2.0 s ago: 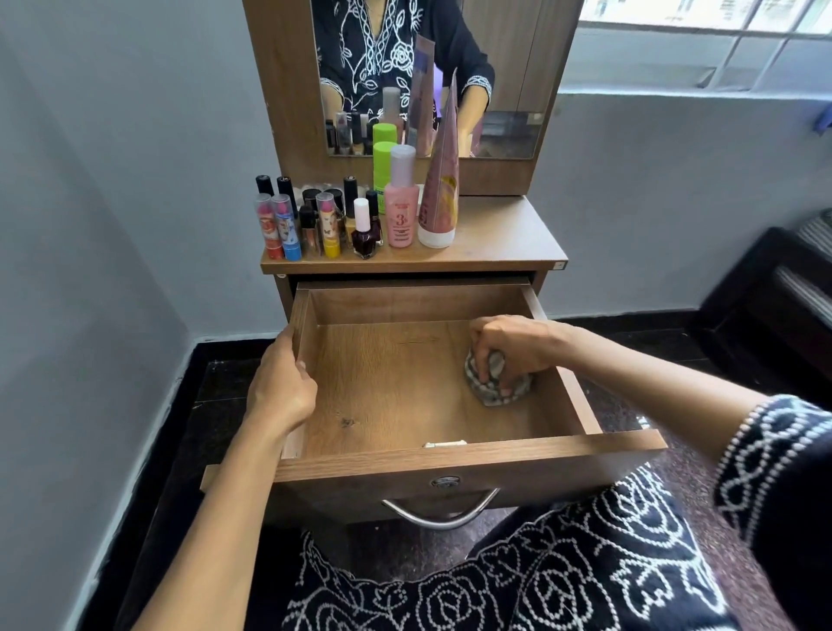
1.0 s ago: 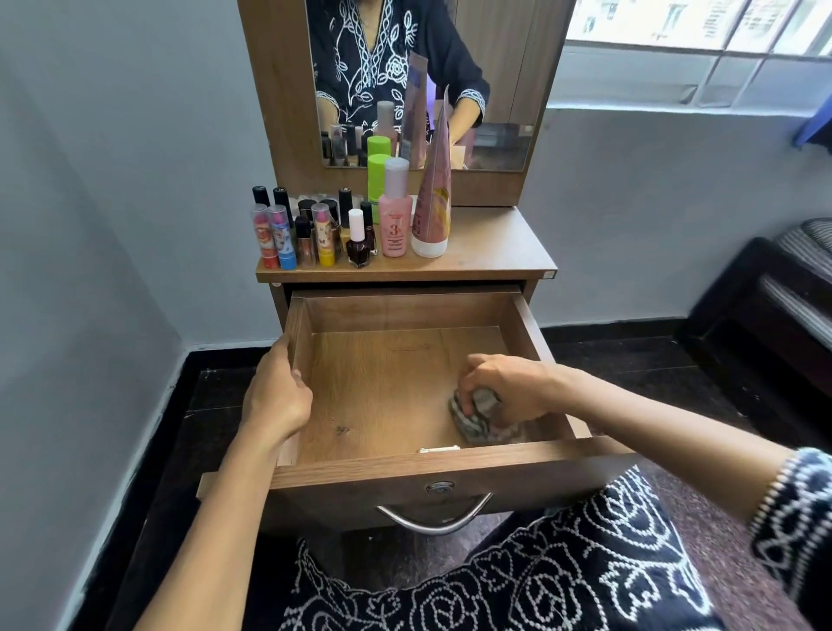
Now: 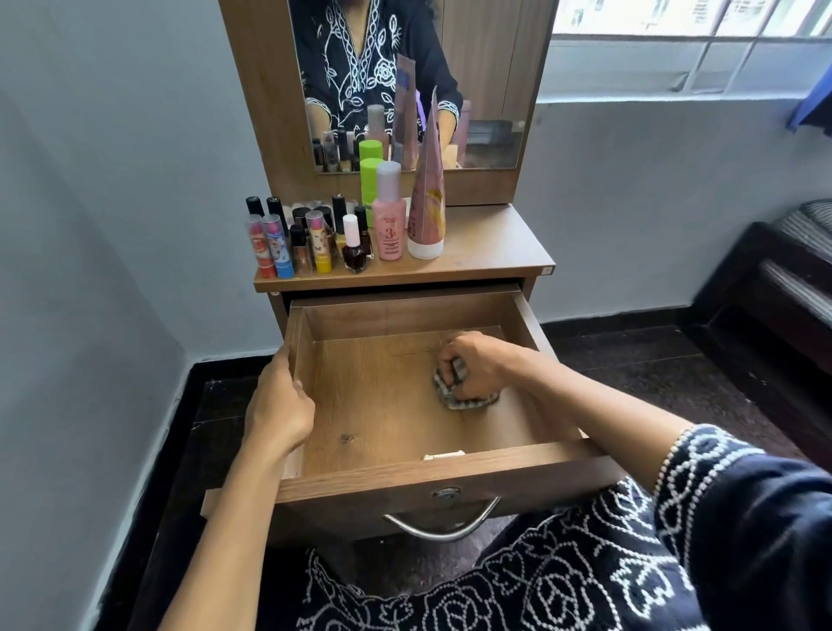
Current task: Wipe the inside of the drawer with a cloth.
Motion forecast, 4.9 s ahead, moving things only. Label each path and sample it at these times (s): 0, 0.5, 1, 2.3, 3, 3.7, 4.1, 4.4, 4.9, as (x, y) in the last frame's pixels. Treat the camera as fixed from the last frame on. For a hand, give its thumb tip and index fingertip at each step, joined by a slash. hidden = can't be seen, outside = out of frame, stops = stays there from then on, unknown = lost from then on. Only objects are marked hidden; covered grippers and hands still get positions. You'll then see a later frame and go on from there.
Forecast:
checkered grey and white cloth: (463, 388) (473, 409) (482, 381) (473, 418) (421, 440) (422, 440) (504, 408) (502, 407) (499, 387)
right hand: (456, 391)/(449, 385) (417, 399)/(446, 367) (446, 357)/(456, 350) (457, 426)/(482, 405) (427, 438)/(400, 420) (437, 447)/(405, 450) (529, 409)/(492, 402) (524, 413)/(487, 402) (526, 399)/(486, 376)

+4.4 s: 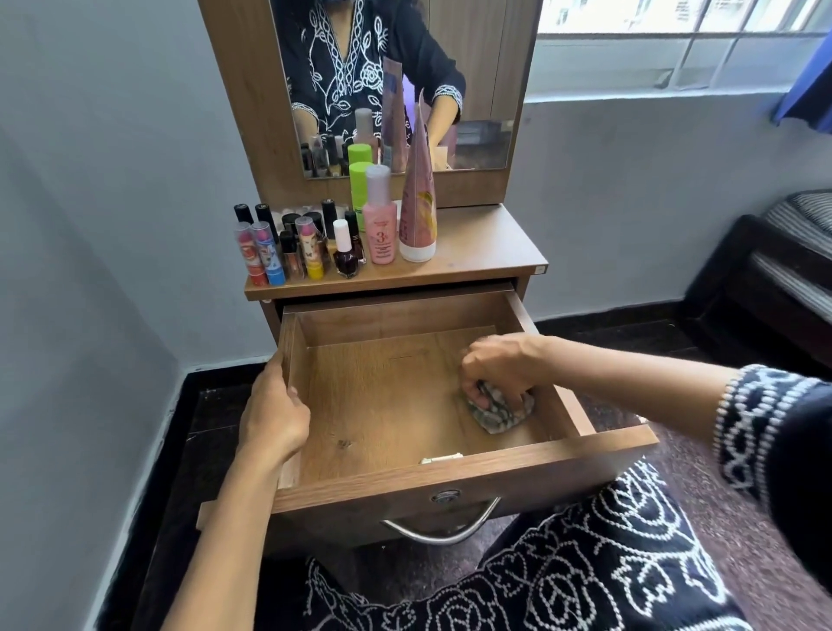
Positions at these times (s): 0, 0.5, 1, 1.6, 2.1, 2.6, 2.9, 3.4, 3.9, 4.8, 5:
checkered grey and white cloth: (499, 409) (496, 388) (503, 434) (484, 362) (502, 432) (463, 361) (462, 354) (467, 375) (456, 387) (322, 402) (332, 411)
right hand: (522, 414)/(484, 403) (523, 400)/(482, 378) (523, 423)/(494, 420) (513, 381)/(473, 341) (522, 432)/(489, 409) (455, 372)/(453, 343) (455, 351)/(466, 334) (456, 404)/(484, 395) (464, 397)/(448, 365) (324, 363)/(322, 352) (310, 377)/(311, 362)

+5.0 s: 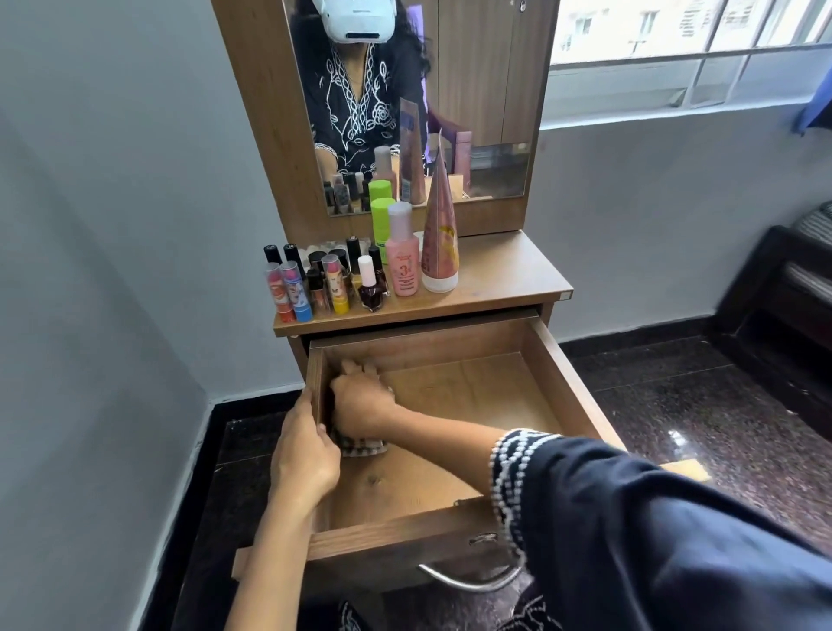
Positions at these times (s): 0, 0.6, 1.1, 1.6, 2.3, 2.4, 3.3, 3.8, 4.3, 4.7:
checkered grey and white cloth: (359, 445) (361, 430) (481, 394) (521, 437) (507, 396) (509, 394) (520, 402) (541, 460) (527, 419) (515, 392)
right hand: (336, 411)/(338, 395) (360, 412)/(334, 385) (484, 386)/(456, 349) (497, 397)/(492, 362) (489, 357)/(488, 355) (499, 365)/(481, 358) (493, 374)/(481, 373) (551, 472)/(511, 427) (529, 416)/(498, 388) (481, 379)/(476, 362)

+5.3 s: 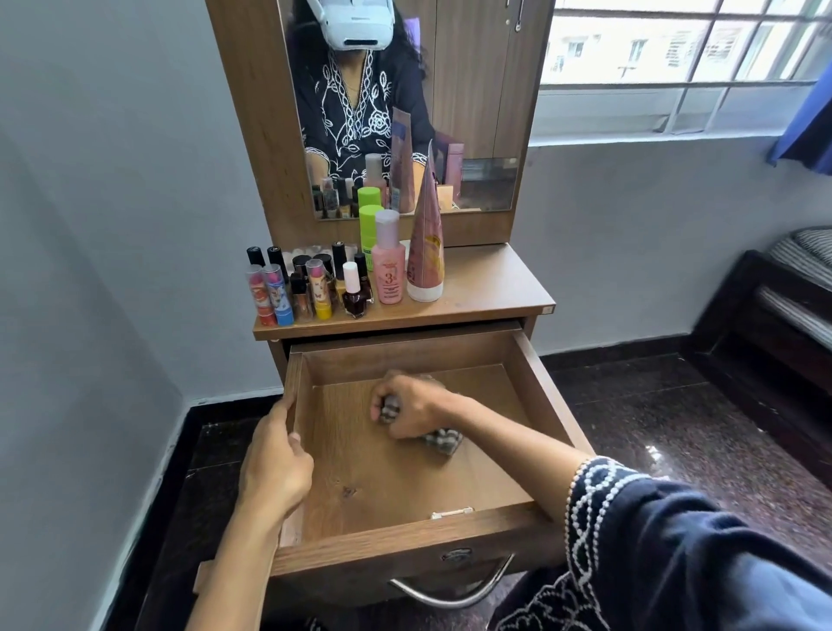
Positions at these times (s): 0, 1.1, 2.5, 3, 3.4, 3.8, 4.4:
checkered grey and white cloth: (429, 429) (516, 464) (488, 413) (510, 473) (495, 425) (491, 428) (505, 476)
right hand: (391, 426)/(375, 421) (525, 464)/(477, 423) (491, 416)/(450, 402) (529, 497)/(478, 475) (499, 439)/(460, 413) (496, 438)/(454, 415) (529, 493)/(473, 474)

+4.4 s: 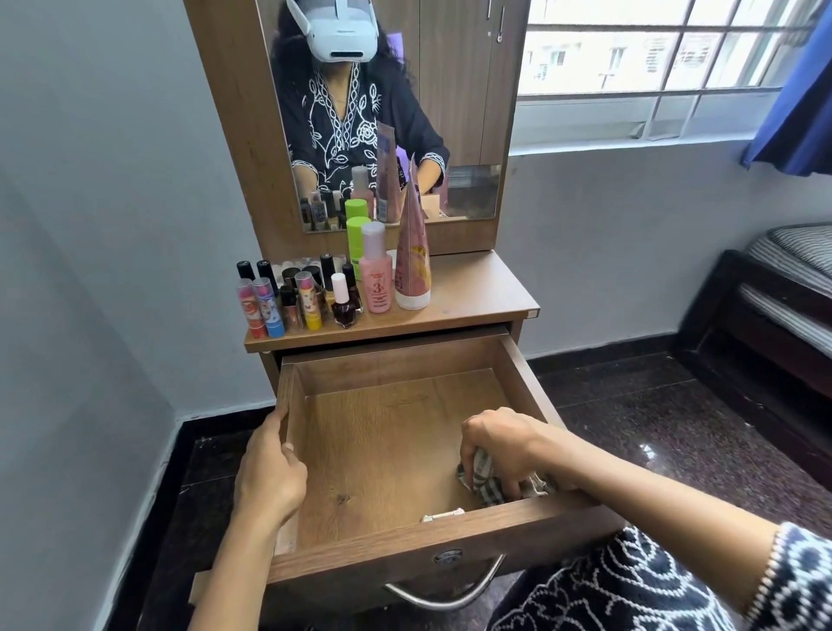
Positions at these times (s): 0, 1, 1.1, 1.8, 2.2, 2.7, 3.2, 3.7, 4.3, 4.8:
checkered grey and white cloth: (495, 477) (354, 456) (337, 499) (509, 484) (490, 403) (513, 479) (395, 415) (344, 517) (492, 455) (438, 390)
left hand: (286, 442)/(279, 400) (284, 443)/(279, 402) (284, 444)/(282, 401) (288, 442)/(280, 401) (287, 444)/(281, 400) (286, 444)/(281, 401) (285, 443)/(281, 402) (288, 444)/(282, 404) (287, 439)/(280, 396) (466, 404)/(440, 374)
right hand: (519, 494)/(465, 477) (347, 430)/(349, 408) (307, 441)/(313, 426) (527, 484)/(491, 479) (474, 385)/(459, 392) (520, 459)/(487, 466) (399, 392)/(387, 375) (365, 499)/(337, 495) (495, 461)/(470, 430) (427, 390)/(420, 376)

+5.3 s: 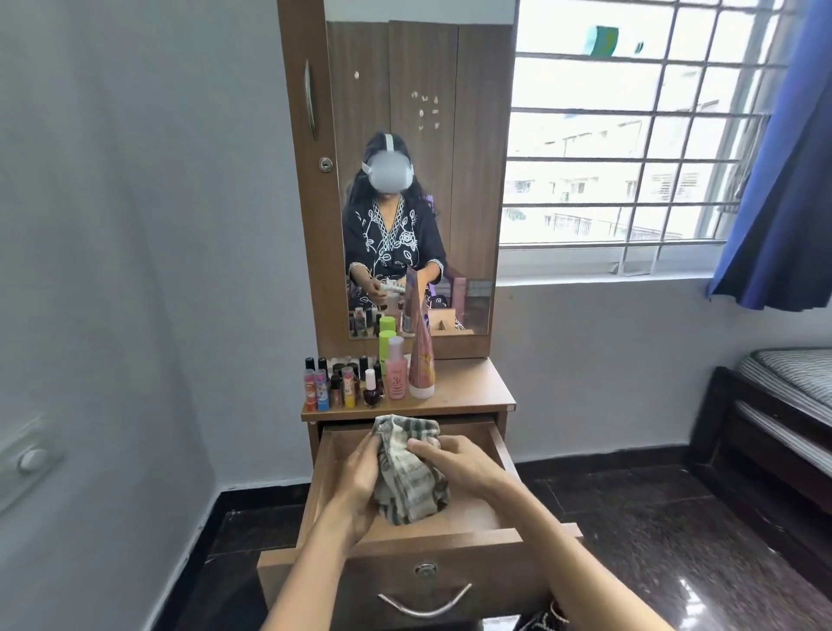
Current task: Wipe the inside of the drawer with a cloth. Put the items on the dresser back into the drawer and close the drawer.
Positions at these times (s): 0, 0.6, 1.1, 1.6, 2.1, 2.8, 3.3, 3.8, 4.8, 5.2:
checkered grey and white cloth: (408, 468) (423, 491) (441, 486) (464, 471) (485, 393) (471, 357) (468, 362) (468, 361) (484, 367) (484, 367)
left hand: (379, 432)/(406, 432) (414, 466)/(415, 451) (430, 443)/(419, 451) (439, 434)/(441, 443) (472, 367)/(463, 368) (468, 371)/(466, 348) (465, 377)/(461, 350) (463, 367)/(457, 349) (428, 356)/(405, 328) (420, 367)/(408, 342)
right hand: (406, 440)/(410, 461) (433, 473)/(428, 461) (432, 497)/(433, 449) (470, 475)/(461, 431) (497, 397)/(483, 370) (473, 363)/(468, 355) (477, 368)/(472, 353) (473, 367)/(473, 350) (440, 347)/(444, 314) (434, 362)/(431, 342)

